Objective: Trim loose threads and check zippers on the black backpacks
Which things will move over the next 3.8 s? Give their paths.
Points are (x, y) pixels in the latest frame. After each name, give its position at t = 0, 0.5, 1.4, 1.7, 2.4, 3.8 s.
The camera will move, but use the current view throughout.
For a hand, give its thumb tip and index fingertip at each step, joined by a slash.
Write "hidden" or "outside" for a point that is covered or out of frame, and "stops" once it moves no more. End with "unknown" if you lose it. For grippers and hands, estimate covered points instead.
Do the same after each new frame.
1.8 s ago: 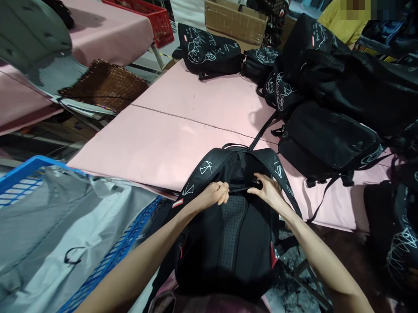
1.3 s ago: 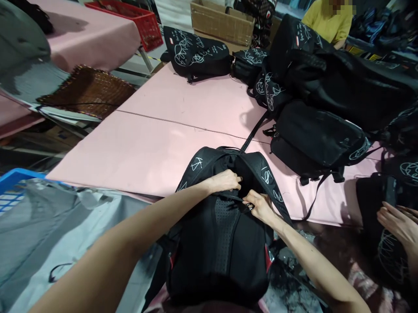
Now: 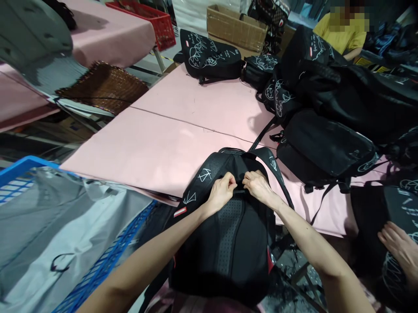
small thread snips: (244, 183) (244, 187) (246, 194) (246, 195) (269, 181) (277, 182)
left hand: (233, 185)/(234, 184) (223, 205)/(231, 200) (221, 221)/(229, 211) (219, 220)/(229, 210) (220, 216)/(232, 208) (224, 208)/(237, 204)
right hand: (245, 184)/(245, 186) (247, 188)/(246, 187) (245, 196)/(244, 195) (243, 198)/(242, 198) (257, 180)/(258, 181) (272, 184)/(271, 182)

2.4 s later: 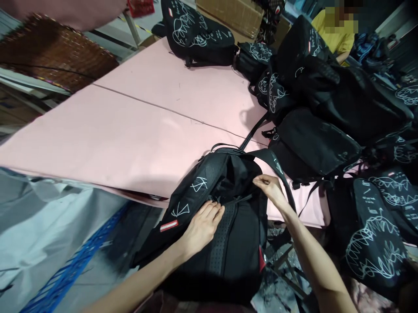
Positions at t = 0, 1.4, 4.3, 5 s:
black backpack with white doodles: (216, 228) (210, 224) outside (199, 22)
small thread snips: (263, 181) (270, 181) hidden (265, 196)
left hand: (212, 218)/(225, 209) (217, 209)/(230, 204) unknown
right hand: (252, 180)/(252, 181) (265, 183)/(264, 181) outside (269, 194)/(264, 196)

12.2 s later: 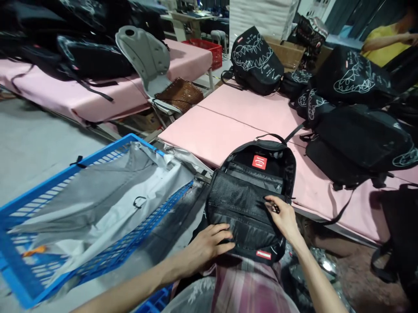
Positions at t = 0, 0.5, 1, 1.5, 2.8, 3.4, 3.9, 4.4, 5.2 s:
black backpack with white doodles: (248, 200) (249, 203) (244, 203) (247, 208) (253, 205) (257, 202) stops
small thread snips: (274, 208) (279, 218) (259, 177) (264, 181) (313, 208) (307, 214) (292, 217) (272, 222) (248, 226)
left hand: (222, 254)/(234, 249) (250, 184)/(247, 186) (229, 175)/(234, 173) (236, 183)/(241, 180) (300, 135)/(301, 131) (307, 207)/(303, 204) (266, 139)/(263, 144) unknown
right hand: (267, 206)/(265, 201) (274, 212)/(268, 209) (256, 177)/(254, 176) (265, 182)/(260, 180) (305, 204)/(302, 207) (305, 208)/(299, 206) (305, 214)/(301, 217) (271, 220)/(264, 217) (248, 229)/(238, 221)

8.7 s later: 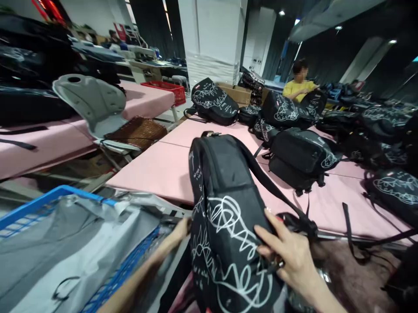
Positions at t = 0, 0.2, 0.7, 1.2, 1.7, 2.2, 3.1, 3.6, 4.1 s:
black backpack with white doodles: (230, 222) (233, 231) (229, 240) (230, 235) (228, 228) (243, 218) (247, 238) (252, 209) (252, 208)
small thread snips: (277, 263) (266, 269) (241, 239) (253, 246) (266, 302) outside (281, 306) (312, 275) (319, 182)
right hand: (267, 245)/(254, 229) (270, 262)/(250, 249) (246, 236)/(236, 229) (244, 247)/(245, 249) (262, 279)/(257, 285) (271, 301)/(268, 302) (272, 290)/(267, 294) (294, 257)/(289, 259) (301, 177)/(303, 169)

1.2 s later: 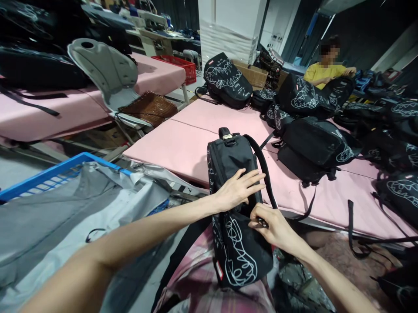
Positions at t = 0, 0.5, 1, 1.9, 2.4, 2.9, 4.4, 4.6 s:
black backpack with white doodles: (238, 211) (236, 206) (250, 199) (255, 216) (271, 187) (269, 186) (252, 195) (251, 194)
small thread snips: (261, 223) (268, 271) (280, 286) (282, 276) (319, 254) (344, 167) (286, 162) (283, 163)
left hand: (250, 195)/(262, 188) (239, 248)/(238, 251) (251, 263)/(248, 266) (247, 177)/(239, 181) (294, 183)/(279, 188) (275, 172)/(255, 179) (261, 143)/(263, 155) (258, 144)/(258, 155)
right hand: (251, 223)/(252, 225) (265, 252)/(260, 257) (272, 271)/(268, 271) (274, 262)/(269, 264) (302, 237)/(297, 238) (326, 161)/(328, 153) (298, 163)/(294, 163) (296, 163)/(292, 162)

